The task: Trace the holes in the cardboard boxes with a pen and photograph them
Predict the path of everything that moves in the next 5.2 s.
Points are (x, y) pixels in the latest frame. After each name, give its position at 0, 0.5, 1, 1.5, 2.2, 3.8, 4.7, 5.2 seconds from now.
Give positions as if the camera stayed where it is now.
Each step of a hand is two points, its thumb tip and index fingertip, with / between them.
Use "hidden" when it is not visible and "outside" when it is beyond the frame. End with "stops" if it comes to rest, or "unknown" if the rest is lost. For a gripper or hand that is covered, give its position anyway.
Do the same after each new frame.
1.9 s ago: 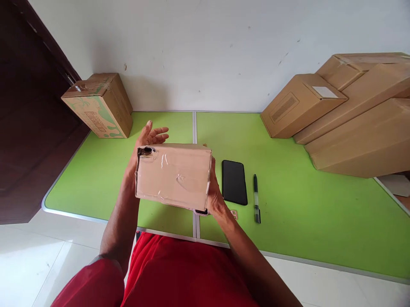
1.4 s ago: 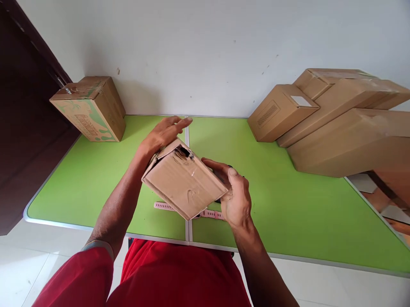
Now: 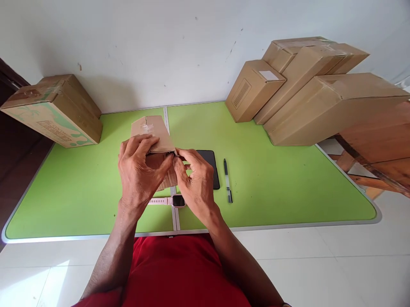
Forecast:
taped cardboard box with torn corner: (152, 149) (156, 167) (150, 164) (154, 157) (165, 167) (162, 166) (157, 171) (136, 164)
black and clear pen: (227, 180) (227, 180) (227, 180) (230, 180) (287, 154) (231, 173) (228, 180) (228, 180)
left hand: (170, 153)/(162, 142) (165, 145)/(157, 136) (145, 138)/(145, 128) (150, 132)/(147, 121) (173, 154)/(155, 132) (169, 154)/(149, 134) (151, 154)/(143, 142) (94, 140)/(110, 134)
right hand: (178, 158)/(169, 154) (175, 142)/(167, 156) (227, 137)/(220, 142) (244, 177)/(225, 173) (218, 139)/(209, 132) (233, 163)/(215, 157) (174, 170)/(178, 144) (157, 194)/(157, 137)

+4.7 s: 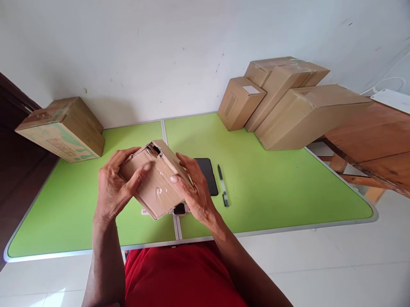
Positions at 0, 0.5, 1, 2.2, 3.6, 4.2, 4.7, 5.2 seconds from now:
taped cardboard box with torn corner: (157, 179) (138, 172) (128, 182) (152, 191) (138, 194) (140, 197) (114, 193) (112, 196)
black smartphone: (206, 176) (206, 176) (206, 176) (206, 176) (205, 175) (196, 192) (159, 196) (162, 191)
left hand: (151, 163)/(143, 153) (102, 154)/(114, 147) (99, 159)/(108, 162) (135, 191)/(135, 160) (124, 191)/(113, 165) (130, 192)/(121, 167) (133, 207)/(136, 177) (133, 209)/(132, 175)
right hand: (172, 177)/(175, 153) (156, 197)/(155, 148) (137, 231)/(150, 154) (182, 165)/(178, 160) (199, 181)/(199, 178) (216, 168)/(165, 185) (176, 179)/(147, 183) (176, 175)/(153, 185)

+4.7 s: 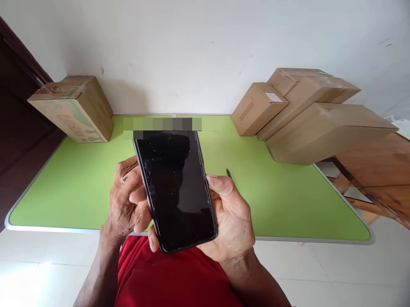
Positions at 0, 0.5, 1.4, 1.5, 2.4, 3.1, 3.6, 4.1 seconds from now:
taped cardboard box with torn corner: (130, 177) (130, 180) (134, 180) (135, 180) (134, 181) (131, 187) (131, 189) (134, 186)
left hand: (149, 194)/(152, 165) (149, 196)/(152, 162) (149, 191)/(151, 161) (148, 189)/(151, 162) (150, 210)/(149, 160) (144, 197)/(149, 167) (144, 193)/(145, 164) (143, 208)/(145, 165)
right hand: (205, 172)/(174, 171) (201, 169)/(175, 175) (204, 170)/(183, 182) (205, 168)/(181, 180) (207, 171)/(186, 180) (207, 192)/(198, 221) (210, 186)/(206, 221) (209, 180)/(189, 188)

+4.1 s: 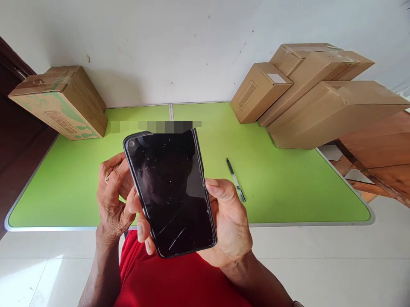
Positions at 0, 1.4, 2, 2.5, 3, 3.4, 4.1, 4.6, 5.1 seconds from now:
taped cardboard box with torn corner: (127, 184) (129, 182) (128, 182) (132, 178) (132, 178) (135, 175) (130, 177) stops
black smartphone: (171, 191) (172, 187) (172, 188) (177, 190) (176, 189) (180, 188) (174, 191) (175, 192) (171, 192)
left hand: (138, 207)/(138, 160) (135, 197)/(135, 156) (142, 205)/(133, 155) (141, 192)/(131, 157) (139, 187)/(132, 157) (137, 183)/(132, 156) (140, 197)/(131, 157) (137, 186)/(130, 157) (135, 186)/(127, 157)
right hand: (207, 174)/(186, 184) (199, 170)/(163, 163) (199, 173)/(166, 167) (204, 172)/(175, 173) (198, 172)/(167, 171) (203, 170)/(169, 177) (198, 173)/(162, 169) (202, 177)/(169, 173) (196, 177)/(167, 189)

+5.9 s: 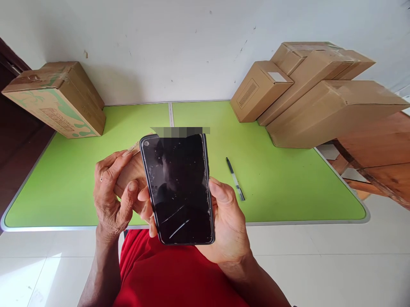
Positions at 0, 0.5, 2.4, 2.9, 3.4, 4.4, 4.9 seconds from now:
taped cardboard box with torn corner: (133, 173) (127, 176) hidden hidden hidden (146, 176) (151, 177)
black smartphone: (177, 188) (177, 191) (164, 218) (168, 211) (175, 205) (212, 167) (210, 169)
right hand: (203, 174)/(170, 187) (209, 174)/(173, 186) (198, 208)/(165, 237) (199, 189)/(191, 208) (199, 176)/(178, 196) (216, 158)/(220, 165) (210, 169)/(216, 158)

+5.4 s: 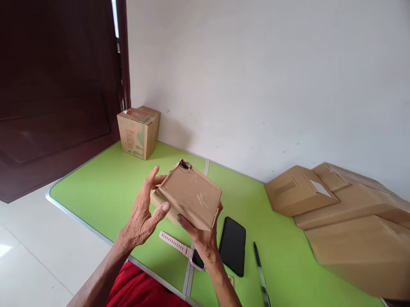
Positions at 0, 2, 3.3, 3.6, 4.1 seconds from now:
taped cardboard box with torn corner: (189, 196) (135, 155) stops
small cardboard box with white label and round hole: (299, 191) (299, 191) (273, 198) (236, 204) (200, 256)
left hand: (167, 202)/(158, 167) (232, 183)/(224, 175) unknown

